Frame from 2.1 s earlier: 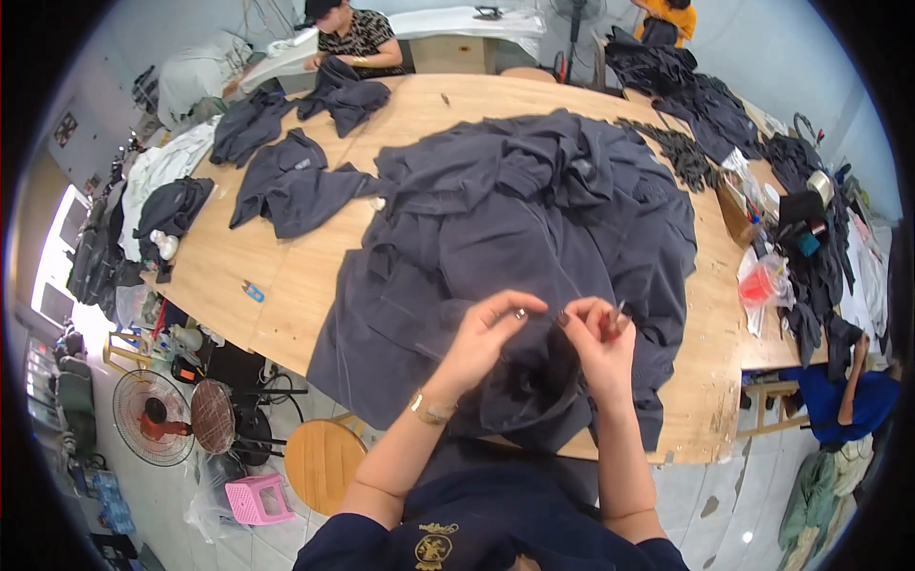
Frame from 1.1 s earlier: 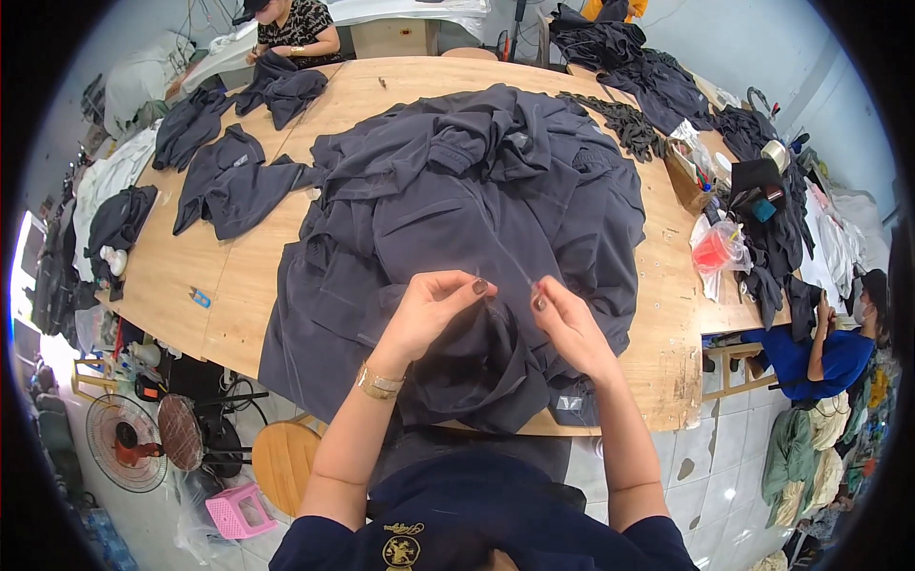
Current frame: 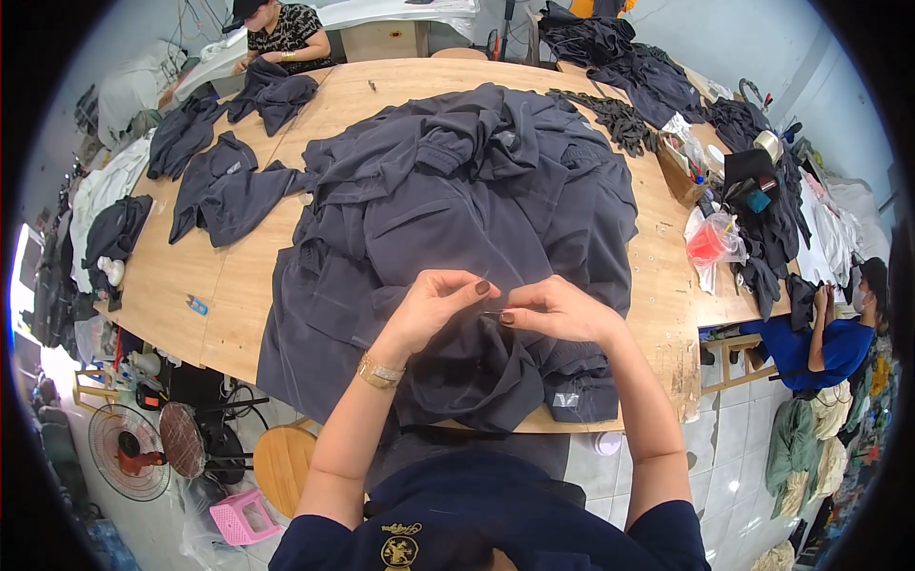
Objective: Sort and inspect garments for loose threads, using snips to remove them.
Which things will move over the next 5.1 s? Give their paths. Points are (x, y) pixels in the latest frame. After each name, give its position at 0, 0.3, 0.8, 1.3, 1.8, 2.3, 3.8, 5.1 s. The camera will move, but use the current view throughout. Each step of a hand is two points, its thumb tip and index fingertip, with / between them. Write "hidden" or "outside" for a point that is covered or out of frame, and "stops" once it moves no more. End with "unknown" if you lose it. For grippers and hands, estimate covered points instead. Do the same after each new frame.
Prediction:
red-handled thread snips: (525, 275) (525, 272) (544, 270) (555, 269) (527, 305) (517, 313) (552, 300) (535, 306)
left hand: (487, 286)/(496, 295) (474, 276)/(486, 284) (470, 295)/(473, 298) (466, 278)/(466, 281) (468, 283)/(465, 277) (473, 288)/(474, 278) (497, 315)/(495, 307) (483, 310)/(481, 296)
right hand: (504, 319)/(518, 320) (505, 301)/(525, 304) (507, 301)/(535, 293) (512, 295)/(545, 292) (518, 323)/(551, 319) (510, 332)/(547, 319) (527, 313)/(521, 310) (523, 311)/(533, 323)

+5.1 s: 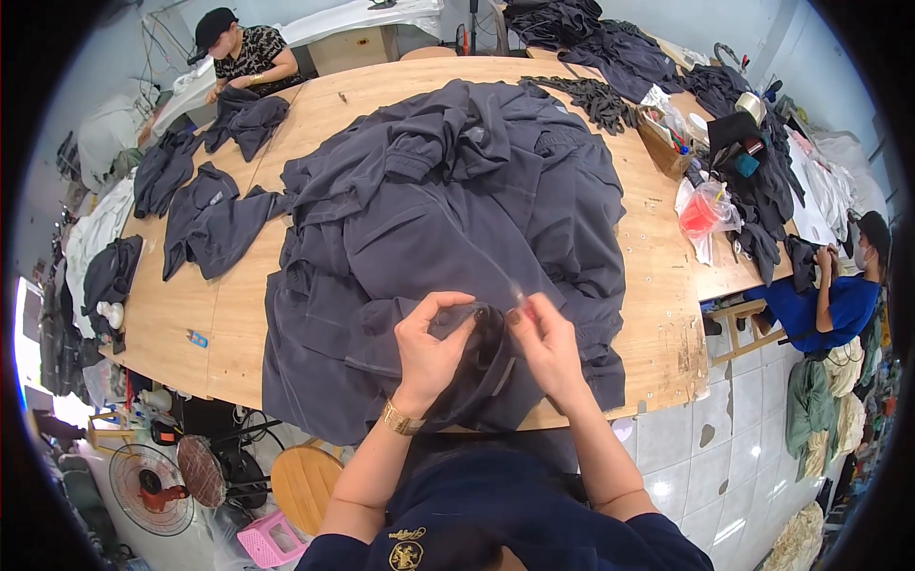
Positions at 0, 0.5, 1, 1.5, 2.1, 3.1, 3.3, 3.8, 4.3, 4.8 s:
dark grey shorts: (479, 364) (473, 359) (454, 361) (471, 364) (476, 361) (470, 357) stops
red-handled thread snips: (523, 304) (532, 283) (478, 381) (548, 309) (575, 311) (492, 321) stops
left hand: (471, 314)/(467, 301) (447, 319)/(427, 291) (451, 291)/(468, 306) (448, 311)/(463, 313) (440, 312)/(460, 307) (453, 320)/(459, 308) (455, 321)/(460, 309) (451, 320)/(458, 307) (452, 322)/(458, 311) (447, 321)/(448, 305)
right hand: (511, 311)/(524, 321) (497, 307)/(520, 294) (480, 352)/(481, 347) (503, 319)/(530, 317) (522, 327)/(545, 324) (490, 332)/(510, 329) stops

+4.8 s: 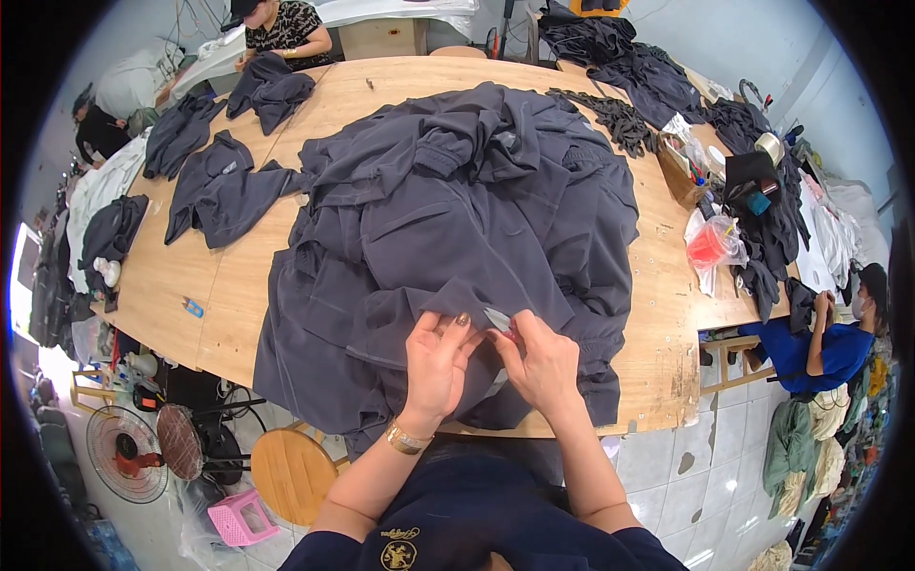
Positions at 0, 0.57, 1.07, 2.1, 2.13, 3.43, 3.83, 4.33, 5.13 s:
dark grey shorts: (478, 358) (481, 358) (481, 359) (482, 355) (482, 354) (479, 360) (482, 365) (485, 362) (444, 352)
red-handled thread snips: (502, 323) (519, 314) (500, 323) (512, 321) (509, 321) (500, 321) (515, 329) (576, 297) (464, 356)
left hand: (460, 320)/(462, 304) (465, 318)/(465, 304) (460, 322)/(461, 306) (454, 311)/(462, 298) (456, 312)/(462, 298) (471, 327)/(468, 315) (462, 323)/(482, 307) (456, 311)/(457, 306) (353, 343)/(366, 338)
right hand: (495, 334)/(518, 336) (500, 326)/(524, 333) (491, 332)/(516, 337) (502, 334)/(518, 333) (501, 334)/(517, 334) (494, 332)/(516, 338) (498, 324)/(518, 317) (536, 321)/(557, 314) (455, 371)/(468, 350)

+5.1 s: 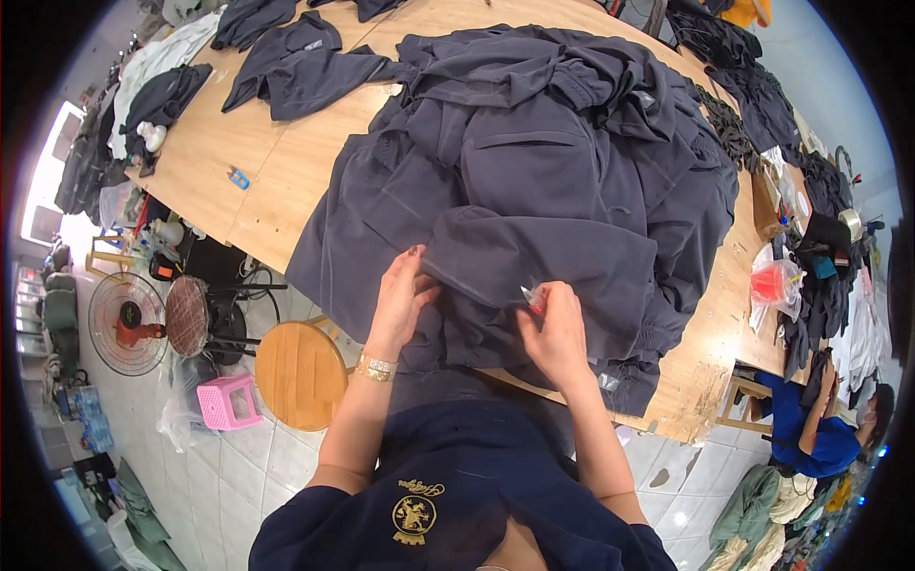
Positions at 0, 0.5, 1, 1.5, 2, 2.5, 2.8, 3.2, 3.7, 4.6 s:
dark grey shorts: (512, 288) (511, 285) (539, 306) (538, 298) (534, 299) (530, 296) (535, 294) (532, 297) (551, 280) (557, 308)
red-handled thread snips: (533, 300) (653, 238) (636, 228) (588, 265) (547, 282) (549, 275) (621, 272) (643, 294) (577, 298) (670, 251)
left hand: (415, 251)/(427, 249) (431, 202)/(416, 185) (554, 277)/(560, 237) (522, 245)/(518, 234) (523, 251)/(519, 238) (523, 259)/(522, 239) (491, 264)/(464, 207) (445, 257)/(460, 254) (478, 241)/(534, 237) (526, 209)/(524, 219)
right hand: (517, 312)/(540, 295) (584, 271)/(622, 268) (575, 256)/(609, 247) (568, 278)/(588, 282) (535, 292)/(562, 299) (539, 286)/(563, 293) (604, 275)/(618, 287) (619, 289)/(623, 300) (543, 297)/(583, 281) (640, 249)/(650, 252)

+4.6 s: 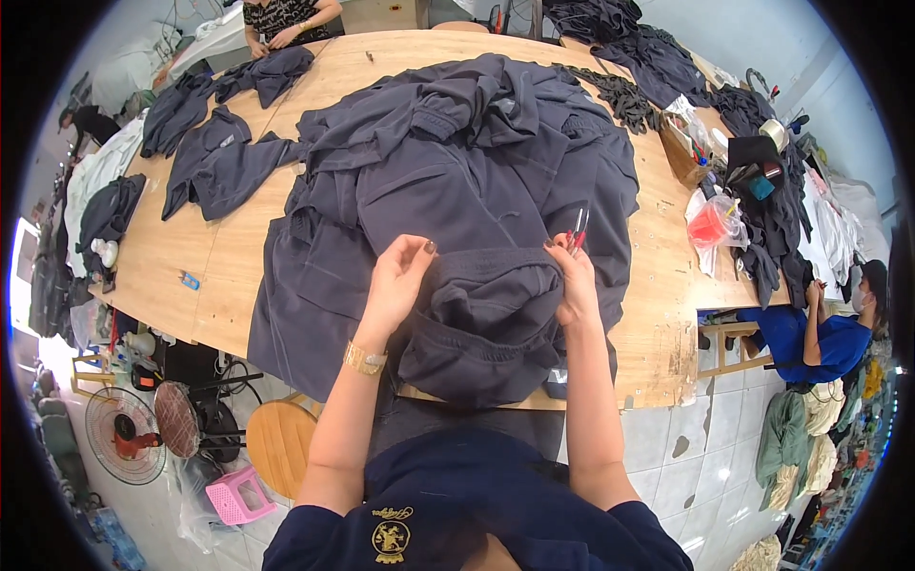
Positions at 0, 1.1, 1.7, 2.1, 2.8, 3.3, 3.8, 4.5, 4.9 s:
dark grey shorts: (483, 323) (487, 323) (490, 307) (488, 297) (478, 303) (474, 308) stops
red-handled thread snips: (578, 234) (605, 285) (626, 300) (596, 287) (537, 301) (540, 283) (491, 287) (492, 286) (511, 275)
left hand: (425, 243)/(429, 252) (417, 300)/(403, 324) (404, 293)/(448, 300) (403, 264)/(426, 249) (442, 279)/(449, 273) (444, 278)/(457, 273) (436, 276)/(459, 267) (440, 276)/(460, 268) (440, 285)/(455, 275)
right hand: (548, 243)/(559, 242) (579, 284)/(584, 288) (611, 292)/(611, 277) (563, 287)/(572, 286) (502, 292)/(525, 292) (517, 285)/(527, 285) (488, 301)/(514, 298) (491, 301)/(514, 296) (508, 291)/(527, 284)

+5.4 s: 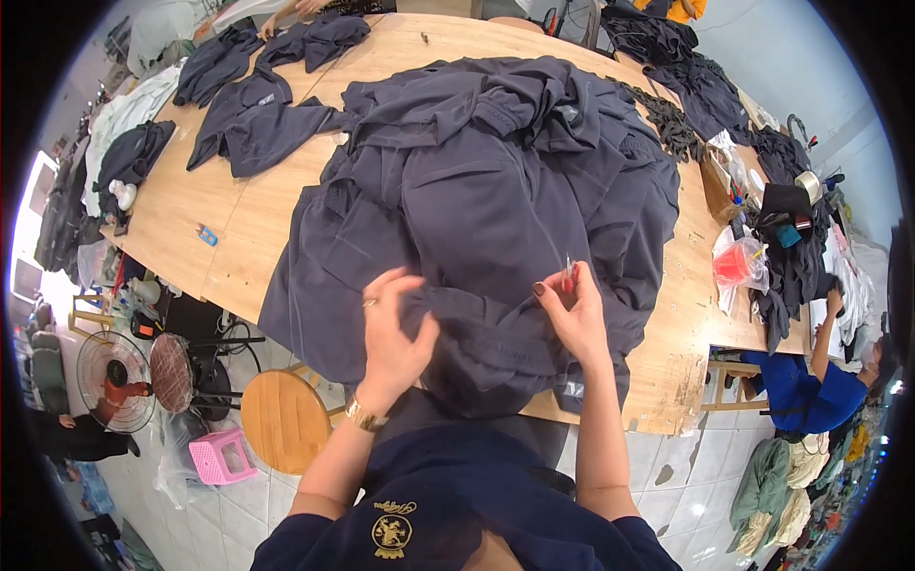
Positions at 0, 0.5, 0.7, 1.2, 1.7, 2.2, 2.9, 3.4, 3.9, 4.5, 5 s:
dark grey shorts: (486, 350) (473, 370) (456, 364) (483, 352) (490, 314) (493, 314) (480, 310) (493, 320) (487, 342) (490, 346) (495, 348)
red-handled thread snips: (568, 277) (541, 354) (478, 410) (575, 335) (562, 274) (594, 277) (595, 286) (596, 292) (564, 301) (574, 300) (580, 306)
left hand: (430, 315)/(417, 289) (391, 310)/(395, 304) (369, 351)/(376, 339) (436, 337)/(429, 286) (435, 304)/(430, 284) (474, 277)/(471, 251) (424, 235)/(426, 234) (475, 296)/(471, 273) (485, 285)/(488, 298) (493, 315)/(495, 305) (496, 320)/(501, 307)
right hand: (536, 286)/(563, 287) (505, 372)/(532, 354) (462, 415)/(482, 397) (529, 356)/(560, 338) (559, 283)/(568, 274) (555, 292)/(575, 267) (532, 248)/(545, 250) (556, 313)/(582, 309) (534, 293)/(559, 295) (534, 309)/(547, 309) (532, 315)/(553, 320)

